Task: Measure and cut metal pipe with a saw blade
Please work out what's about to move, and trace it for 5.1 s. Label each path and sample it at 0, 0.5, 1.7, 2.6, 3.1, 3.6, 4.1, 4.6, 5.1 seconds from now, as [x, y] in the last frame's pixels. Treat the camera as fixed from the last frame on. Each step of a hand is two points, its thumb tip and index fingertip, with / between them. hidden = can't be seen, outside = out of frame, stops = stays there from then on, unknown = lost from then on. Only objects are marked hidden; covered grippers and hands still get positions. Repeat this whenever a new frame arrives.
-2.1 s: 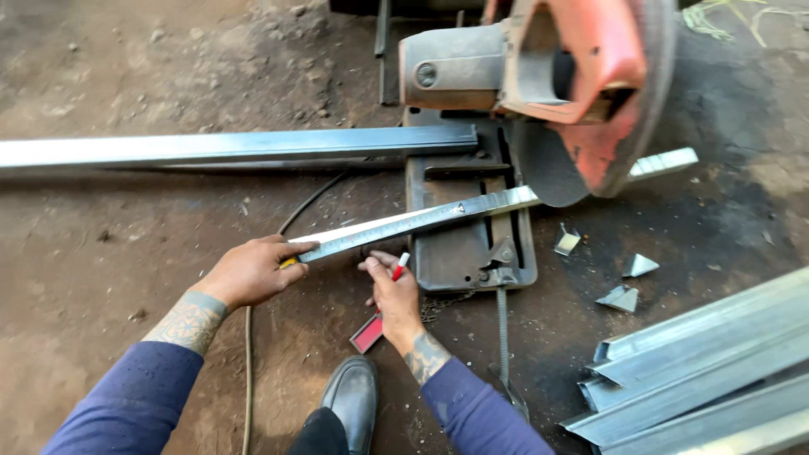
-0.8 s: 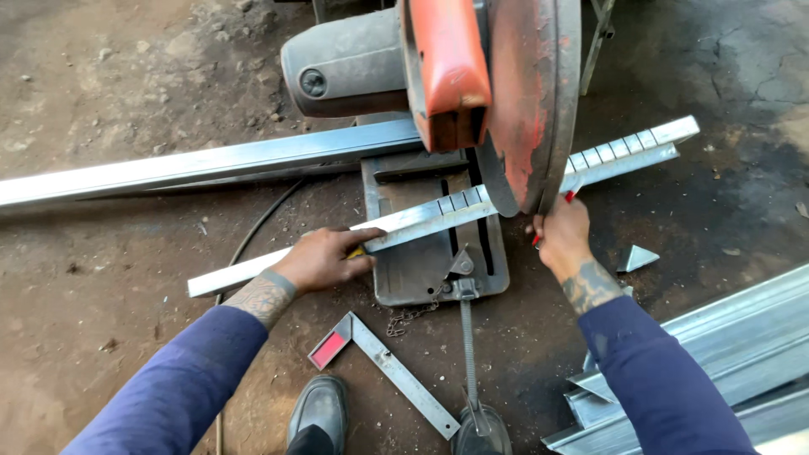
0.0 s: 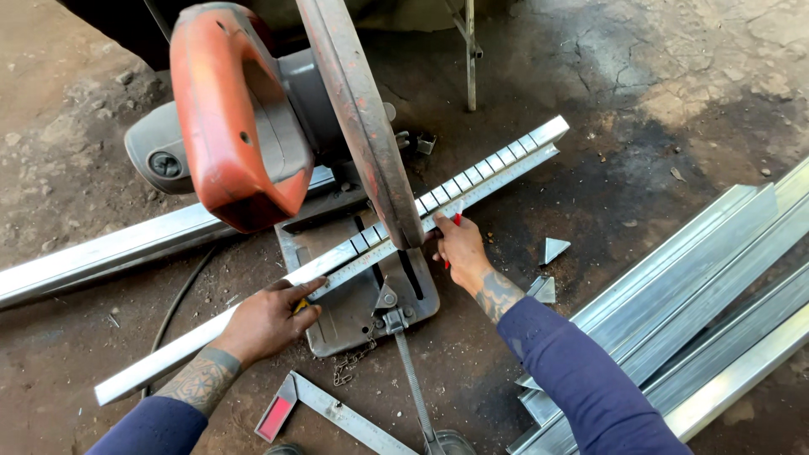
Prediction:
yellow and blue tape measure: [301, 305] [298, 310] [313, 298] [271, 331] [130, 417] [115, 414] [112, 415] [112, 415] [121, 405]
red marker with white cap: [455, 222] [446, 223] [450, 258] [468, 239] [367, 292] [323, 289] [307, 296] [307, 300] [303, 305]
left hand: [317, 310]/[323, 282] [315, 314]/[313, 286] [319, 311]/[316, 282] [283, 339]/[292, 305] [144, 428]/[159, 386] [119, 427]/[127, 389] [107, 433]/[116, 395] [99, 437]/[109, 399] [110, 427]/[118, 393]
right hand: [438, 217]/[435, 224] [427, 216]/[425, 229] [436, 227]/[438, 233] [447, 233]/[448, 234] [343, 293]/[347, 306] [303, 283]/[309, 292] [284, 292]/[293, 294] [284, 294]/[293, 296] [282, 295]/[288, 300]

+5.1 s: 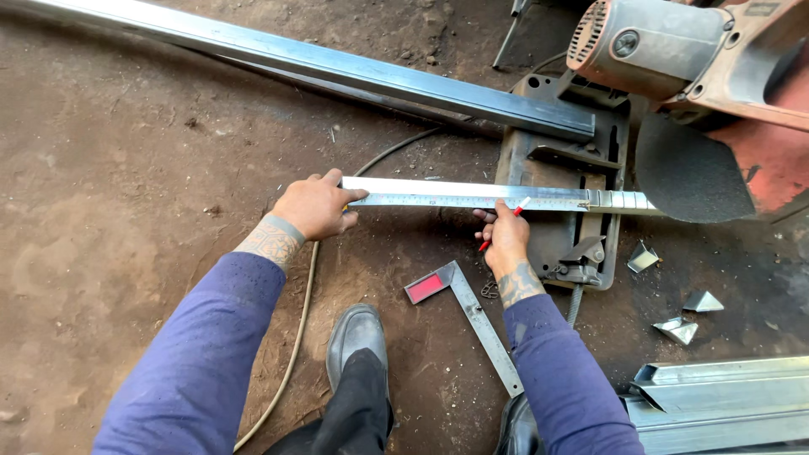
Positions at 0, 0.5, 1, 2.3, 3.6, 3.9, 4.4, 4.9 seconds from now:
yellow and blue tape measure: [346, 206] [347, 206] [347, 205] [348, 205] [364, 212] [361, 215] stops
red marker with white cap: [508, 221] [493, 219] [507, 184] [408, 177] [498, 237] [505, 232] [503, 235] [501, 237]
left hand: [355, 217]/[361, 196] [353, 216]/[356, 197] [353, 215]/[356, 197] [353, 215]/[355, 197] [374, 224]/[374, 208] stops
right hand: [498, 203]/[494, 210] [515, 188]/[485, 192] [510, 164]/[484, 168] [391, 185]/[386, 181] [502, 221]/[479, 227] [508, 215]/[488, 217] stops

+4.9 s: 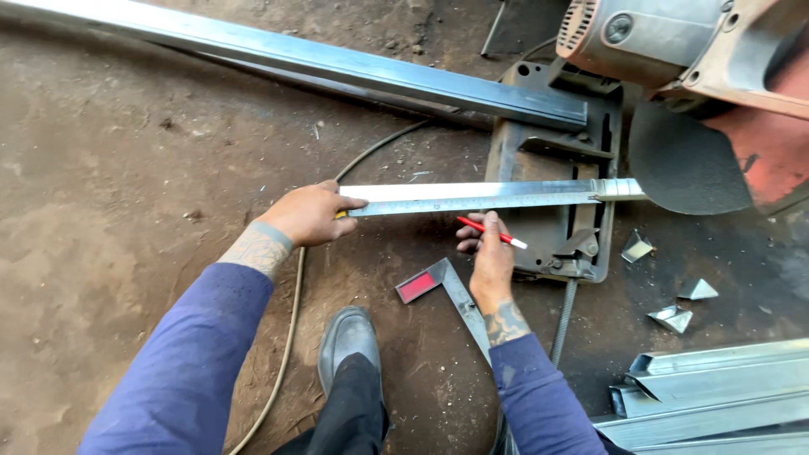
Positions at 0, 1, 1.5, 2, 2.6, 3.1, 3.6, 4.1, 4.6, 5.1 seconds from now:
red marker with white cap: [492, 233] [500, 196] [497, 174] [462, 179] [455, 181] [442, 181] [441, 182] [429, 179] stops
right hand: [496, 215]/[474, 215] [483, 184]/[479, 180] [479, 164]/[477, 157] [443, 188]/[437, 180] [437, 189]/[433, 184] [424, 189]/[419, 183] [422, 191]/[418, 186] [410, 185]/[404, 180] stops

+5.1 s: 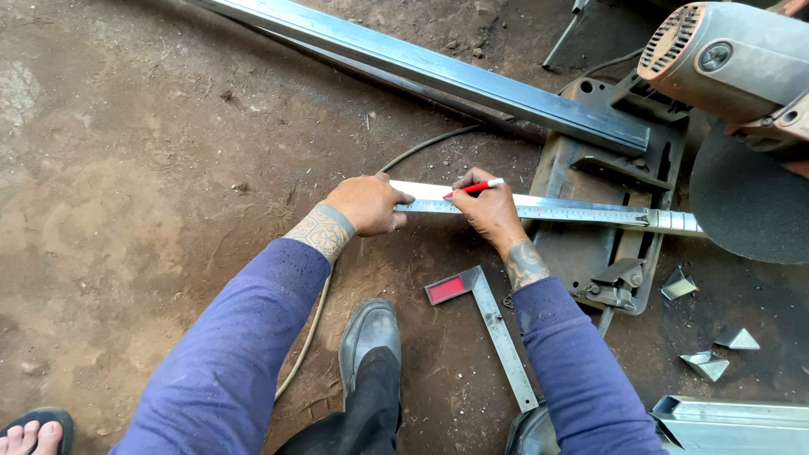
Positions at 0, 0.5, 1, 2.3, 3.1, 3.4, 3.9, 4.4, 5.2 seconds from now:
yellow and blue tape measure: [394, 207] [395, 208] [394, 208] [390, 231] [554, 290] [715, 417] [553, 332] [570, 335] [604, 341]
red marker with white cap: [475, 187] [460, 186] [459, 184] [565, 262] [583, 315] [736, 410] [561, 333] [567, 312] [606, 320]
notched square metal tube: [637, 216] [637, 216] [637, 216] [637, 216] [637, 216] [637, 216] [637, 216] [636, 218] [628, 199]
left hand: [404, 218]/[407, 204] [405, 217]/[407, 203] [404, 218]/[406, 204] [401, 242]/[411, 227] [547, 295]/[543, 234] [706, 374]/[714, 284] [567, 208]/[567, 172] [519, 217]/[521, 188] [554, 181]/[550, 168]
right hand: [456, 193]/[452, 189] [441, 192]/[437, 187] [439, 191]/[437, 185] [554, 236]/[549, 240] [554, 275]/[527, 258] [669, 333]/[620, 316] [535, 339]/[554, 314] [534, 320]/[568, 294] outside

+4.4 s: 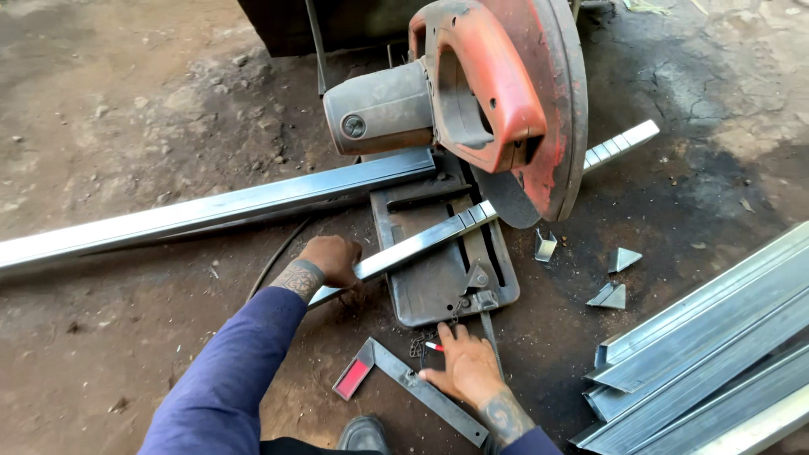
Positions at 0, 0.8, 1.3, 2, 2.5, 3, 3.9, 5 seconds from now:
notched square metal tube: [478, 215] [473, 197] stops
red and gray chop saw: [455, 145] [455, 145] [453, 135] [452, 123] [454, 126] [451, 127] stops
left hand: [361, 287]/[355, 259] [385, 232]/[378, 223] [384, 222]/[382, 209] [380, 232]/[366, 217] [380, 231]/[371, 212] [390, 228]/[380, 210] [389, 228]/[379, 209] [384, 231]/[380, 205]
right hand: [418, 371]/[444, 323] [520, 65]/[526, 47] [455, 53]/[462, 55] [450, 29]/[453, 33] [451, 31]/[453, 33] [450, 31]/[459, 34] [445, 32]/[456, 36] [444, 30]/[434, 35]

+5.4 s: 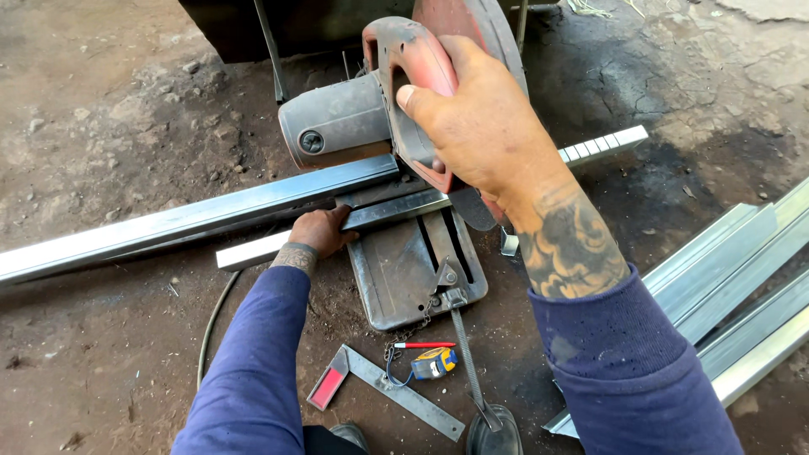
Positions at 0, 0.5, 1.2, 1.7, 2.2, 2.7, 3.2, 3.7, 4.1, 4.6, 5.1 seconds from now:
red and gray chop saw: [412, 149] [409, 133] [411, 156] [416, 162] [414, 162] [423, 169] stops
right hand: [409, 92]/[404, 77] [395, 35]/[390, 39] [411, 111]/[413, 105] [412, 123]/[427, 124] [410, 123]/[424, 121] [494, 270]/[501, 266] [457, 288]/[466, 277] [450, 302]/[474, 296] [445, 316]/[455, 327] [439, 317]/[444, 332] [455, 306]/[478, 295]

